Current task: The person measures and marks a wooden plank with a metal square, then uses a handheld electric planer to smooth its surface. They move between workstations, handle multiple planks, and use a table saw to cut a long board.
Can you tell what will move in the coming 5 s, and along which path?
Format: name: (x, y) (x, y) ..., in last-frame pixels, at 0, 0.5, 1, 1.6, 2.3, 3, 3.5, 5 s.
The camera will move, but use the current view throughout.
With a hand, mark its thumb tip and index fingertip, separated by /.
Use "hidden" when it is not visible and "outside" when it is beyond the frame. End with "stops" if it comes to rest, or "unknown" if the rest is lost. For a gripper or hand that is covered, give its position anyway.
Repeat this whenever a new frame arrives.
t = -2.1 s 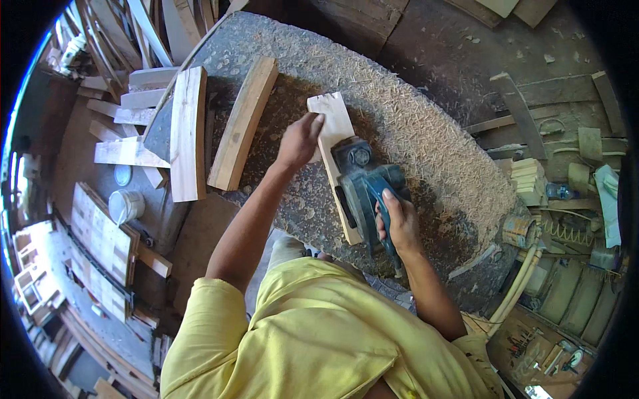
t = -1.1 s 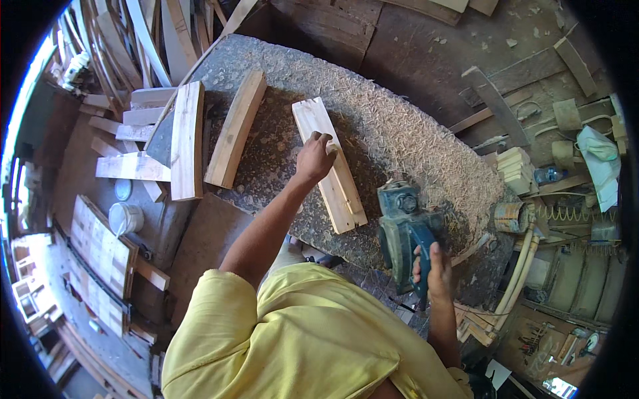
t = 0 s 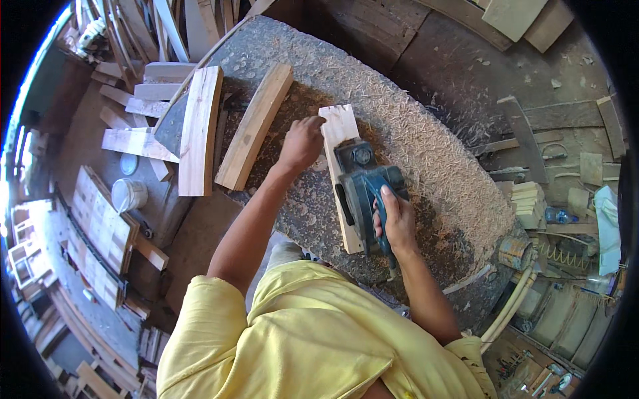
teal electric hand planer: (366, 196) (370, 199) (381, 255) (367, 191) (406, 261) (423, 294) (418, 295) (361, 175)
left hand: (318, 136)/(323, 122) (312, 135)/(316, 126) (352, 159)/(356, 153) (304, 138)/(316, 127) (353, 170)/(339, 150) (371, 194)/(381, 185) (354, 209)/(367, 201) (331, 93)/(330, 93)
right hand: (386, 188)/(377, 210) (390, 185)/(380, 208) (402, 267)/(389, 280) (390, 183)/(378, 207) (437, 267)/(415, 272) (448, 298)/(429, 295) (439, 300)/(421, 298) (378, 171)/(371, 194)

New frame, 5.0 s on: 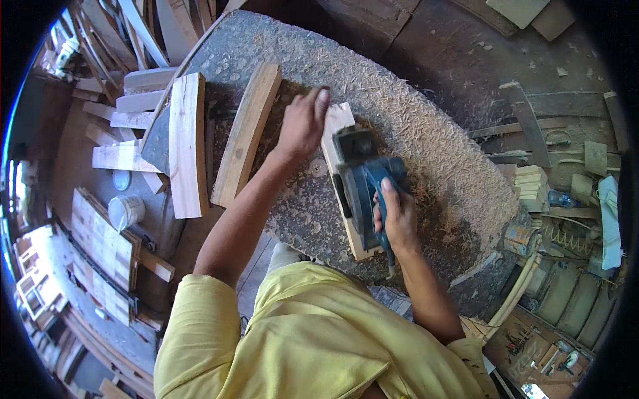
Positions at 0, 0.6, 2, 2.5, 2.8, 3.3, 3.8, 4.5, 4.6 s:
teal electric hand planer: (366, 187) (386, 243) (358, 150) (456, 211) (457, 210) (452, 215) hidden hidden hidden
small thin wooden strip: hidden (358, 172) hidden (361, 187) (344, 188) (208, 283) (140, 350) (132, 325) (129, 316)
left hand: (325, 96)/(324, 93) (350, 149)/(348, 138) (294, 116)/(289, 113) (371, 188)/(345, 188) (342, 190)/(343, 196) (200, 287)/(212, 283) (141, 355)/(143, 346) (134, 326)/(137, 320) (133, 323)/(136, 317)
right hand: (385, 181)/(378, 204) (404, 253)/(393, 268) (368, 131)/(362, 159) (473, 199)/(467, 204) (477, 191)/(472, 195) (479, 188)/(488, 185) (157, 324)/(151, 315) (130, 318)/(130, 315) (125, 307)/(125, 304)

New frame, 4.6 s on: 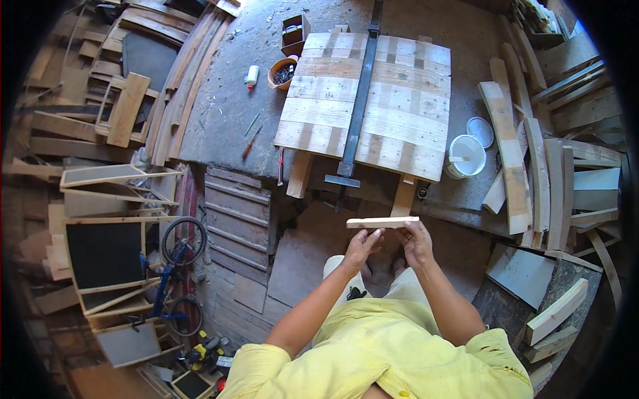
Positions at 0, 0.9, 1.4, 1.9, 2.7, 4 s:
small thin wooden strip: (382, 222) (377, 174) (373, 172) (361, 169) (358, 166) (349, 165)
left hand: (376, 233)/(379, 230) (348, 176)/(341, 169) (349, 178)/(343, 168) (349, 177)/(343, 168) (348, 177)/(343, 167) (337, 158)/(334, 164)
right hand: (408, 225)/(408, 221) (395, 178)/(396, 178) (390, 175)/(391, 175) (375, 170)/(377, 175) (370, 168)/(372, 174) (364, 168)/(364, 176)

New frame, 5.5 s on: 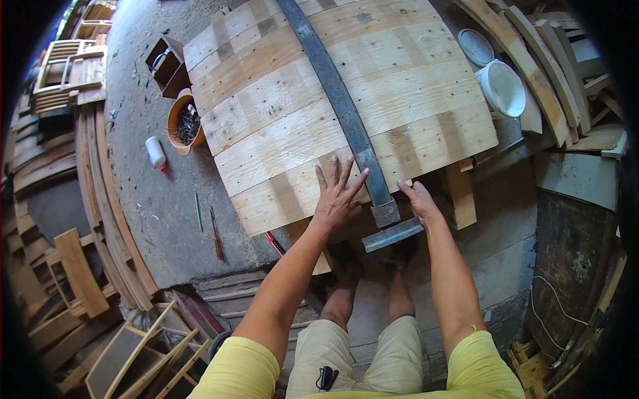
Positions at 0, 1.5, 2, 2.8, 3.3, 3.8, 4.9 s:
metal crank handle of the bar clamp: hidden (357, 271) (401, 295) (426, 243) (397, 263) (365, 285) (418, 245)
left hand: (361, 208)/(364, 168) (348, 203)/(355, 168) unknown
right hand: (399, 181)/(398, 184) (355, 274)/(358, 264) (400, 299)/(399, 284) (440, 231)/(425, 240) (404, 259)/(389, 260) (342, 298)/(331, 300) (442, 226)/(433, 232)

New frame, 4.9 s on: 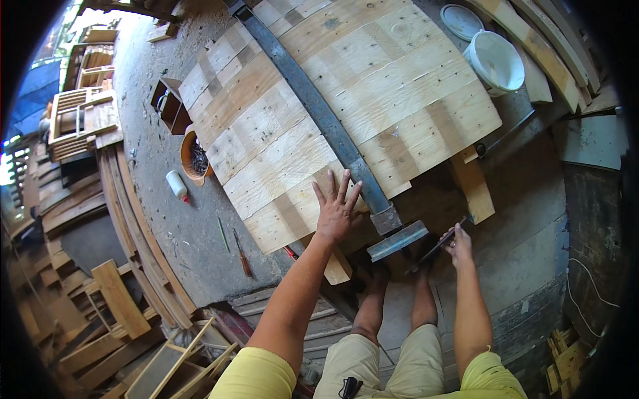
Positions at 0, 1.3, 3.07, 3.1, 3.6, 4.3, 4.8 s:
metal crank handle of the bar clamp: (436, 246) (395, 299) hidden hidden hidden hidden hidden
right hand: (459, 224)/(451, 230) (391, 315)/(385, 312) (431, 300)/(434, 289) (440, 303)/(441, 293) (505, 303)/(505, 302) (527, 299)/(526, 297) (482, 324)/(483, 320)

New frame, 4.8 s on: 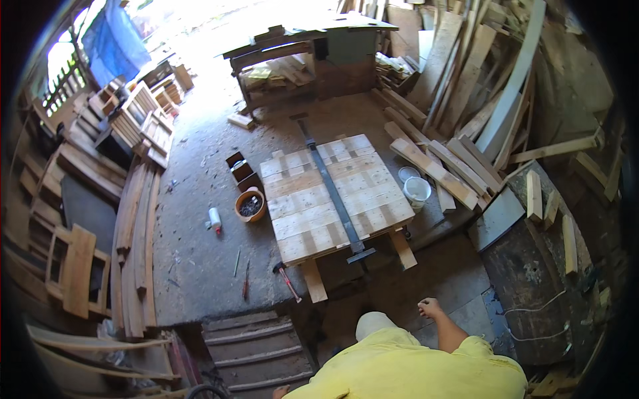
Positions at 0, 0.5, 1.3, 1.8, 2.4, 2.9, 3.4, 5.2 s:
left hand: (288, 382)/(285, 384) (259, 356)/(255, 356) (173, 328)/(178, 332) (147, 213)/(151, 218) (146, 168)/(147, 173) (167, 116)/(169, 120) (210, 62)/(214, 66) (396, 33)/(398, 38)
right hand: (418, 305)/(419, 306) (399, 294)/(400, 295) (240, 243)/(245, 245) (241, 263)/(248, 269) (210, 146)/(214, 150) (204, 152)/(204, 157) (221, 80)/(224, 84) (388, 108)/(385, 109)

